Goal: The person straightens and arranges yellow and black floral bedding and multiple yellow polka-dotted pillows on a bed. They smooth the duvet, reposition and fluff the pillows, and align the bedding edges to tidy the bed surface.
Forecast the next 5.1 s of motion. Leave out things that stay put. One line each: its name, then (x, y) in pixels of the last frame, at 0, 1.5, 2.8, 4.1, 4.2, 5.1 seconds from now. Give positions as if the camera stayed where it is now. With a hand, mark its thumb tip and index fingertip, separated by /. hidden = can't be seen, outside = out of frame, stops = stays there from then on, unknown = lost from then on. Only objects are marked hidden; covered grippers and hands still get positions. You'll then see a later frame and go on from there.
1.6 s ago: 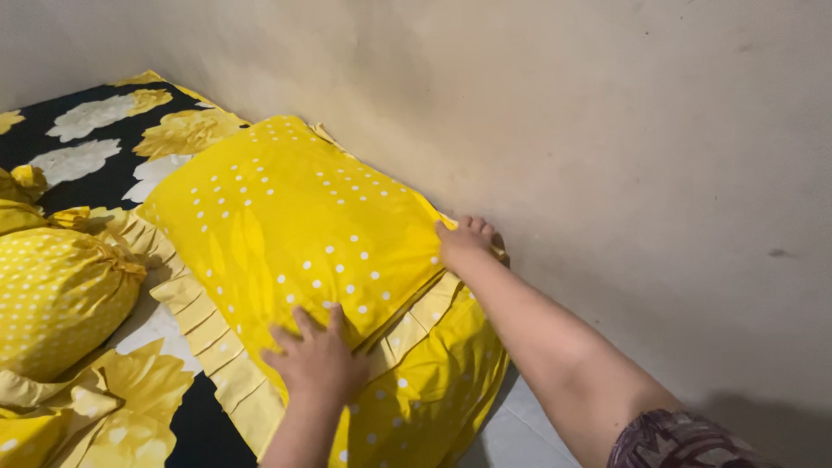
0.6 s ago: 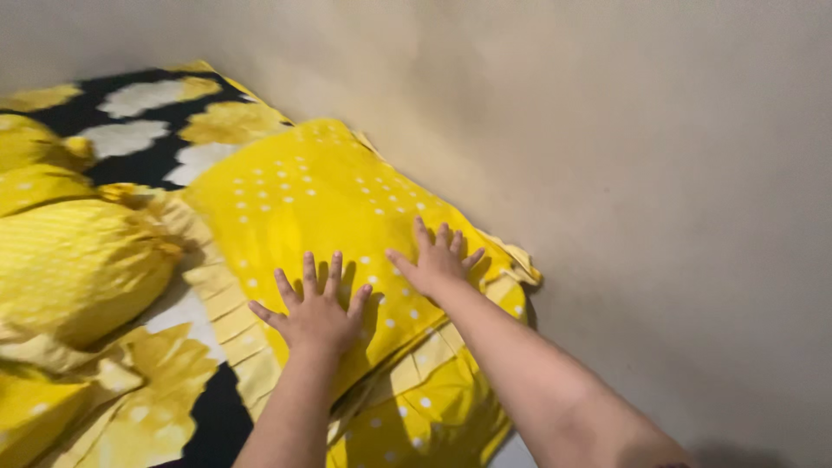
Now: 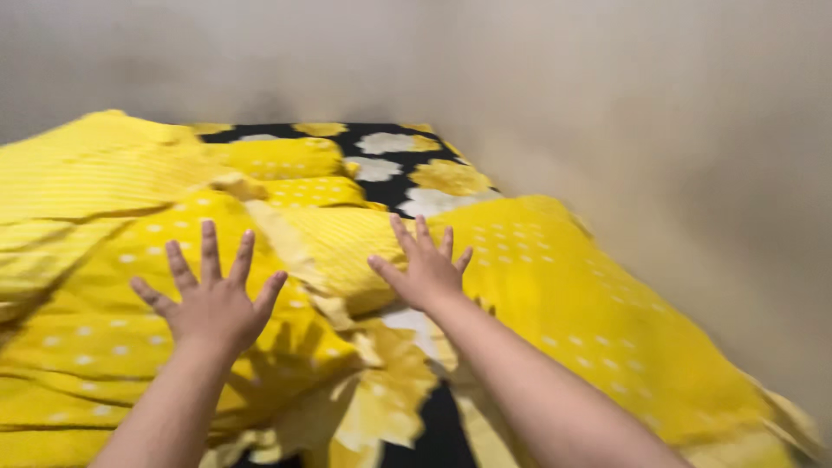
yellow pillow with dense small white dots: (78, 189) (3, 248) (124, 343) (181, 333) (170, 333) (201, 316)
left hand: (280, 280)/(245, 231) (11, 351)/(12, 336) (120, 431)/(129, 390) (148, 354)/(63, 326) (146, 345)/(65, 320) (150, 299)/(76, 272)
right hand: (370, 265)/(396, 217) (146, 277)/(128, 259) (283, 362)/(266, 342) (250, 271)/(287, 228) (248, 267)/(286, 225) (246, 234)/(278, 205)

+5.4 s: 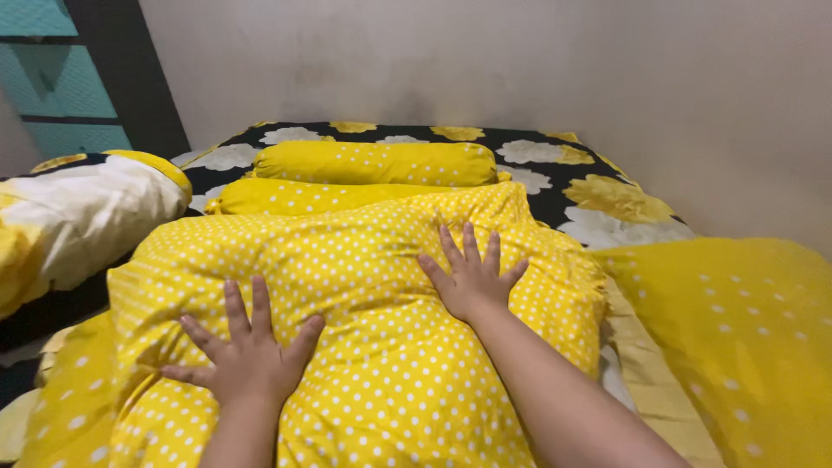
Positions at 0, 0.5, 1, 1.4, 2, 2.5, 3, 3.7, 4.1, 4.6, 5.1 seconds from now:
yellow pillow with dense small white dots: (358, 331) (342, 363) (345, 343) (349, 328) (348, 334) (331, 350) (325, 378) (390, 344) (417, 334) (465, 319) outside
left hand: (319, 324)/(258, 276) (324, 430)/(237, 382) (387, 326)/(351, 279) (320, 246)/(274, 219) (322, 275)/(266, 258) (304, 410)/(233, 370) (379, 458)/(325, 391) (434, 220)/(392, 196) (415, 230)/(384, 226) (549, 142)/(511, 159) outside/(628, 9)
right hand: (418, 262)/(445, 226) (460, 340)/(500, 284) (389, 324)/(388, 265) (444, 224)/(469, 199) (442, 261)/(472, 236) (484, 345)/(522, 296) (438, 452)/(449, 366) (487, 375)/(504, 308) (530, 404)/(592, 382) (611, 407)/(568, 397) outside

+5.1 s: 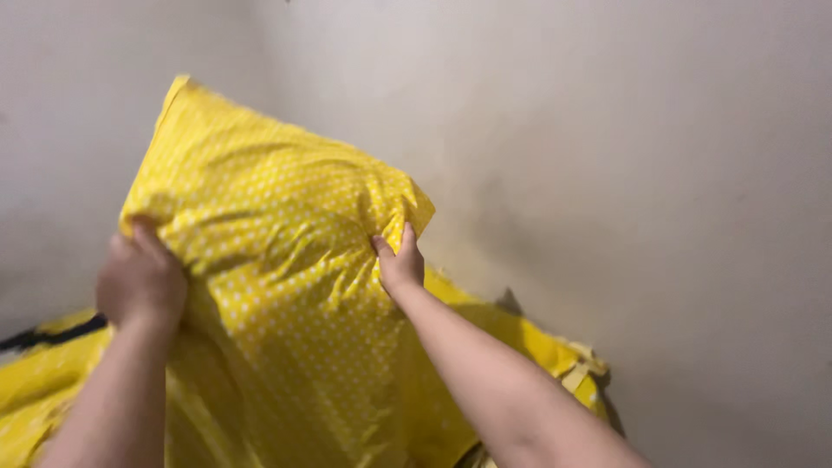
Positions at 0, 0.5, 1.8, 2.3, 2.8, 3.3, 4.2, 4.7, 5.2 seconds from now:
yellow pillow with dense small white dots: (279, 279) (370, 299) (427, 351) (433, 357) (430, 324) (436, 369) (415, 341) (434, 362) (428, 349)
left hand: (143, 222)/(139, 247) (253, 269)/(252, 290) (307, 319)/(325, 316) (388, 350)/(380, 389) (377, 315)/(355, 311) (375, 376)/(381, 404) (342, 281)/(334, 285) (377, 334)/(353, 370) (390, 348)/(372, 362)
right hand: (375, 239)/(408, 223) (432, 214)/(440, 194) (459, 247)/(465, 268) (478, 309)/(511, 308) (503, 261)/(512, 266) (506, 325)/(511, 342) (470, 263)/(473, 275) (472, 297)/(496, 302) (507, 287)/(526, 288)

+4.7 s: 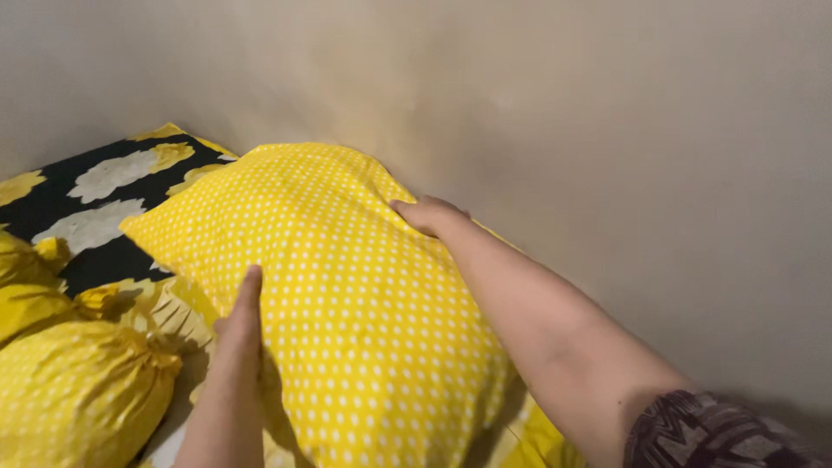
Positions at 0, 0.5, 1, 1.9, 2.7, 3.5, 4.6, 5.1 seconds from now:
yellow pillow with dense small white dots: (345, 292) (332, 285) (356, 303) (380, 290) (368, 275) (367, 300) (366, 250) (366, 250)
left hand: (257, 269)/(235, 310) (273, 296)/(255, 309) (310, 307)/(247, 287) (348, 237)/(312, 210) (305, 228)/(279, 206) (376, 356)/(333, 312) outside outside
right hand: (391, 203)/(421, 203) (437, 189)/(461, 186) (454, 228)/(470, 193) (354, 218)/(370, 179) (319, 206)/(323, 178) (441, 295)/(456, 246) outside outside

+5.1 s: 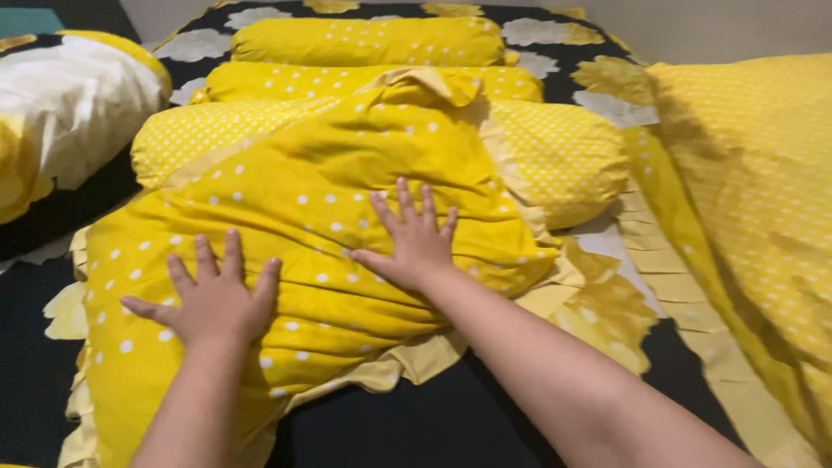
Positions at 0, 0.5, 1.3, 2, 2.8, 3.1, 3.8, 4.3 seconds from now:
yellow dotted pillow with pale ruffle: (312, 247) (301, 245) (290, 236) (245, 244) (276, 275) (278, 290) (280, 279) (281, 287)
left hand: (270, 269)/(227, 236) (273, 267)/(226, 237) (200, 226)/(207, 228) (127, 34)/(137, 30) (212, 245)/(151, 222) (229, 261)/(173, 239) (297, 226)/(249, 211) (329, 281)/(300, 253)
right hand: (355, 259)/(376, 194) (363, 253)/(390, 210) (371, 221)/(378, 225) (348, 206)/(354, 213) (344, 246)/(385, 214) (357, 255)/(396, 223) (359, 230)/(392, 193) (349, 293)/(351, 252)

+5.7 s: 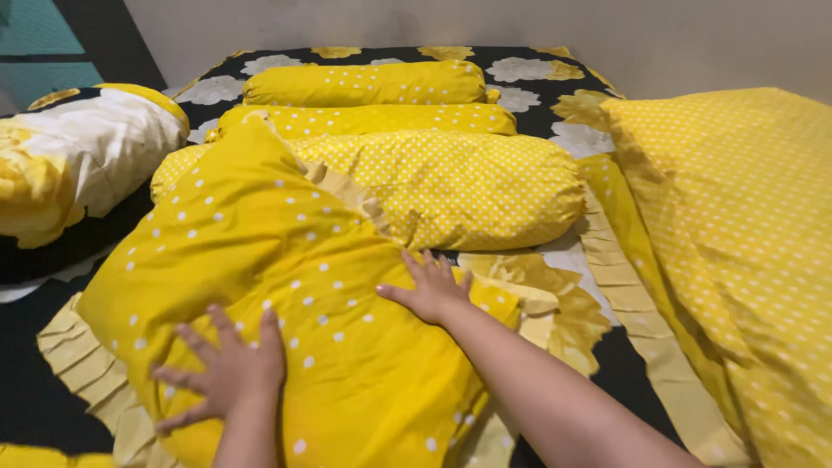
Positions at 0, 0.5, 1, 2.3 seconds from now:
yellow dotted pillow with pale ruffle: (293, 306) (289, 297) (401, 266) (793, 215)
left hand: (270, 314)/(209, 309) (223, 313)/(181, 325) (283, 194)/(250, 182) (741, 141)/(664, 136)
right hand: (378, 292)/(406, 252) (379, 275)/(405, 259) (478, 191)/(501, 168) outside

